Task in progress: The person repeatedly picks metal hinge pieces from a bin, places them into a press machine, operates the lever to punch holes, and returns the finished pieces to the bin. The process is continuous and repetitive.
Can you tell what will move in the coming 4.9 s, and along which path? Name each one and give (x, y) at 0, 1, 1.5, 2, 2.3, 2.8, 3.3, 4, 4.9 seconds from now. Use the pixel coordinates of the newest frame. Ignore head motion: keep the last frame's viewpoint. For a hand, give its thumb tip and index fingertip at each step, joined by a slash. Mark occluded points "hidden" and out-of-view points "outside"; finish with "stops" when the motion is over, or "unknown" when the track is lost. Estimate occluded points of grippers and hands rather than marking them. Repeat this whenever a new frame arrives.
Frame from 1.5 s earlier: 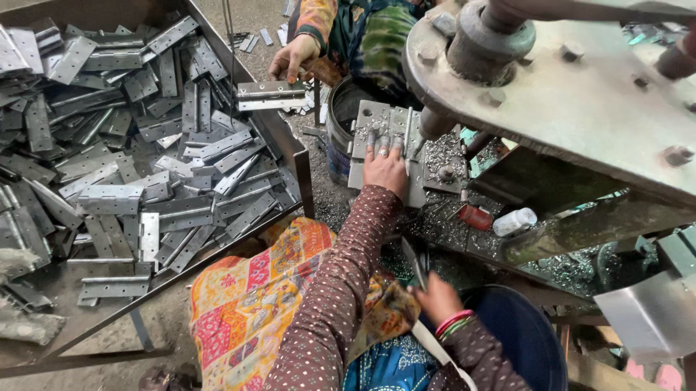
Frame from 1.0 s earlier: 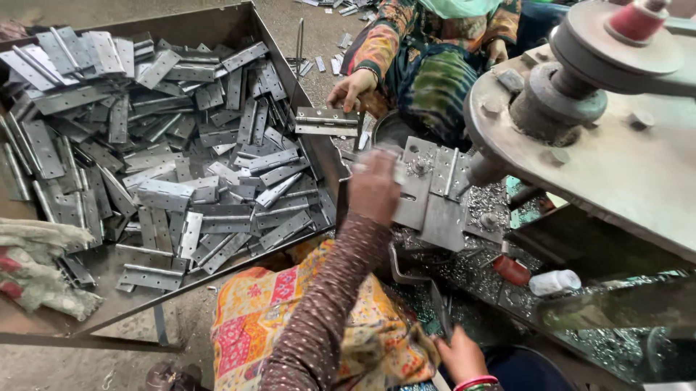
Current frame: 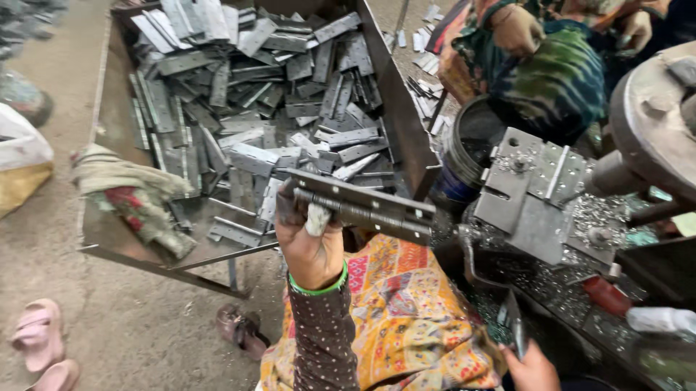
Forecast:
steel hinge: (359, 206) (288, 248) (320, 264) (399, 226) (413, 248) (390, 250) (488, 224) (536, 221) (549, 220)
metal press lever: (514, 324) (513, 310) (512, 316) (507, 319) (514, 313) (474, 322) (510, 319) (516, 321) (524, 317)
left hand: (319, 212)/(293, 180) (272, 244)/(273, 214) (294, 238)/(281, 195) (366, 217)/(353, 186) (372, 228)/(359, 188) (353, 230)/(345, 188) (459, 222)/(459, 206) (549, 260)/(534, 221) (539, 248)/(537, 229)
right hand: (500, 344)/(512, 344) (489, 328)/(503, 336) (487, 333)/(497, 344) (493, 343)/(504, 346) (499, 336)/(512, 338) (468, 343)/(481, 350) (495, 340)/(506, 343) (503, 341)/(524, 348) (514, 339)/(535, 343)

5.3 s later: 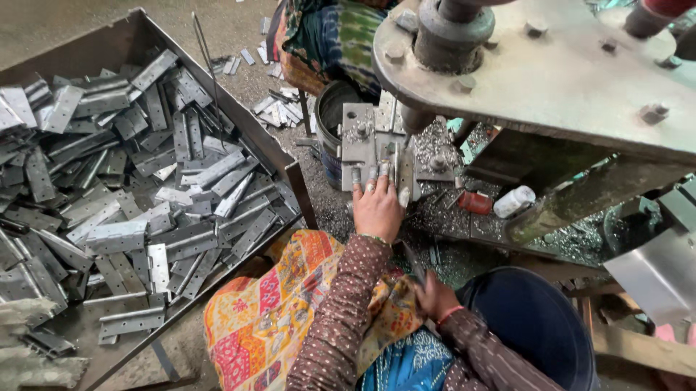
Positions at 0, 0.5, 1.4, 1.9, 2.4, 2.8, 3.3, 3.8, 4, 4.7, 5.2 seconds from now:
steel hinge: (395, 168) (395, 163) (398, 149) (391, 131) (391, 138) (402, 192) (369, 176) (390, 181) (396, 181) (389, 138) (387, 133)
metal press lever: (414, 264) (419, 270) (416, 267) (413, 264) (420, 255) (427, 248) (421, 257) stops
left hand: (394, 202)/(388, 184) (392, 200)/(388, 190) (395, 185)/(393, 178) (385, 164)/(384, 162) (389, 172)/(387, 170) (405, 214)/(404, 201) (402, 190)/(399, 167) (390, 224)/(385, 199) (390, 212)/(390, 199) (379, 167)/(383, 162) (379, 157)/(383, 147)
right hand: (415, 284)/(426, 274) (415, 288)/(428, 280) (417, 289)/(429, 279) (414, 288)/(426, 281) (422, 284)/(436, 277) (426, 273)/(443, 262) (421, 281)/(437, 270) stops

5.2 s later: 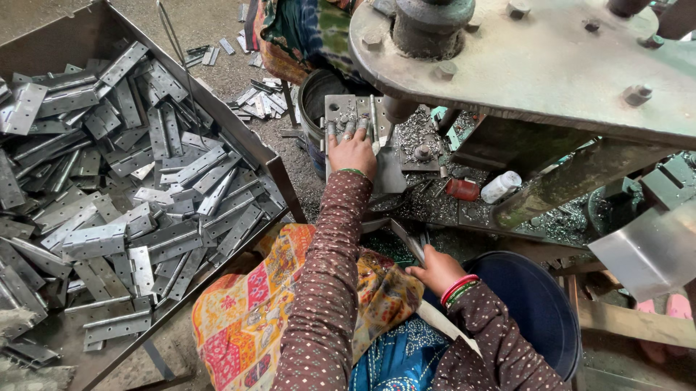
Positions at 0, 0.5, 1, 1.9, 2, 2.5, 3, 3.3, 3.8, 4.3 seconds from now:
metal press lever: (409, 241) (408, 242) (410, 241) (406, 253) (405, 260) (410, 250) (412, 248) (411, 254) (417, 235) (415, 224)
left hand: (365, 145)/(368, 134) (365, 148)/(368, 145) (367, 145)/(371, 146) (371, 145)/(374, 145) (371, 144)/(373, 144) (371, 146)/(373, 141) (371, 148)/(374, 144) (371, 150)/(375, 147) (373, 159)/(374, 157) (375, 162)/(374, 161)
right hand: (409, 270)/(428, 260) (409, 270)/(428, 260) (409, 268)/(427, 259) (408, 275)/(419, 264) (407, 273)/(417, 264) (412, 276)/(423, 270) (414, 272)/(429, 263) (408, 273)/(419, 260) (413, 258)/(435, 250) (411, 244)/(432, 239)

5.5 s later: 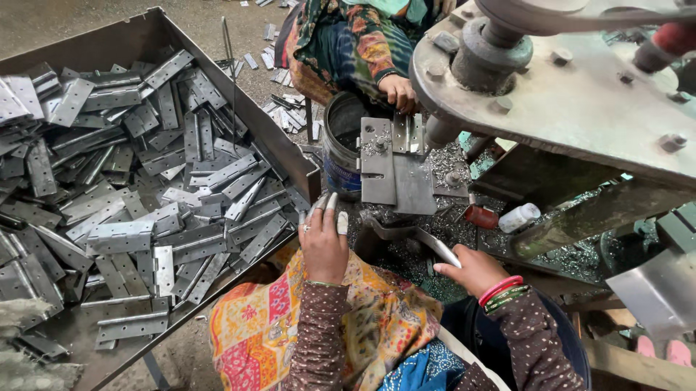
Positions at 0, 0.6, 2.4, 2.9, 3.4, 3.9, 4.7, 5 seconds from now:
steel hinge: (245, 201) (245, 201) (245, 201) (245, 201) (245, 201) (228, 207) (364, 265) (413, 268)
metal press lever: (438, 248) (446, 245) (435, 246) (450, 233) (456, 257) (439, 261) (429, 293) (437, 292)
left hand: (341, 217)/(330, 197) (324, 222)/(311, 200) (244, 231)/(229, 224) (226, 217)/(209, 201) (248, 206)/(241, 198) (251, 225)/(248, 219) (383, 275)/(381, 264) (421, 279)/(400, 250)
right hand: (436, 266)/(455, 264) (445, 265)/(460, 261) (435, 244)/(448, 246) (452, 254)/(469, 252) (460, 280)/(475, 270) (435, 278)/(453, 268) (433, 317)/(453, 309) (433, 311)/(451, 303)

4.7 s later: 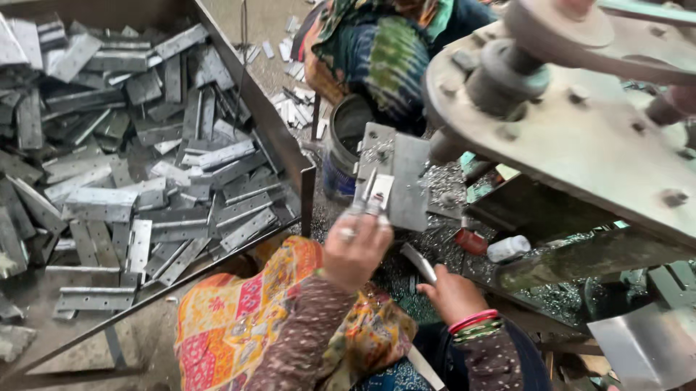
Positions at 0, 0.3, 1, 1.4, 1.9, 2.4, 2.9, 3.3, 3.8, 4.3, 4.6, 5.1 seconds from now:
steel hinge: (372, 195) (407, 213) (421, 175) (423, 170) (425, 170) (421, 172) (420, 150) (420, 162) (424, 152) (425, 136) stops
left hand: (380, 230)/(380, 217) (415, 244)/(399, 212) (416, 193)/(412, 179) (418, 196)/(414, 176) (421, 198)/(416, 182) (417, 201)/(413, 187) (413, 167)/(411, 166) (414, 180)/(409, 169) (412, 180)/(411, 167) (416, 167)/(415, 162) (416, 178)/(412, 171) (417, 182)/(415, 174)
right hand: (419, 286)/(440, 281) (420, 280)/(440, 275) (422, 277)/(440, 269) (413, 284)/(429, 276) (414, 284)/(428, 276) (413, 282)/(429, 276) (410, 279)/(424, 274) (407, 285)/(422, 279) (405, 287)/(416, 282) (405, 285)/(420, 280) (412, 285)/(425, 274) (416, 280)/(433, 275)

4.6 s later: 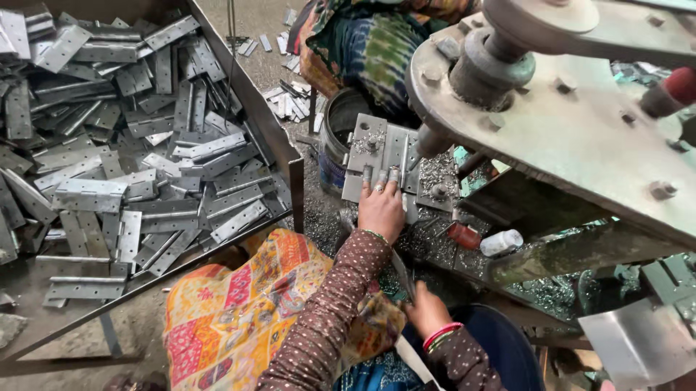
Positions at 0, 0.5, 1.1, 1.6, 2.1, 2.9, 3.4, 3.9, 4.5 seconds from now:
steel hinge: (402, 163) (406, 160) (408, 147) (400, 193) (406, 186) (401, 191) (406, 177) (400, 168) (409, 160)
left hand: (399, 196)/(396, 190) (400, 200)/(399, 193) (401, 177)/(399, 176) (397, 232)/(395, 218) (414, 205)/(408, 202) (398, 212)/(396, 196) (402, 192)/(396, 180) (397, 200)/(392, 188) (403, 188)/(399, 181)

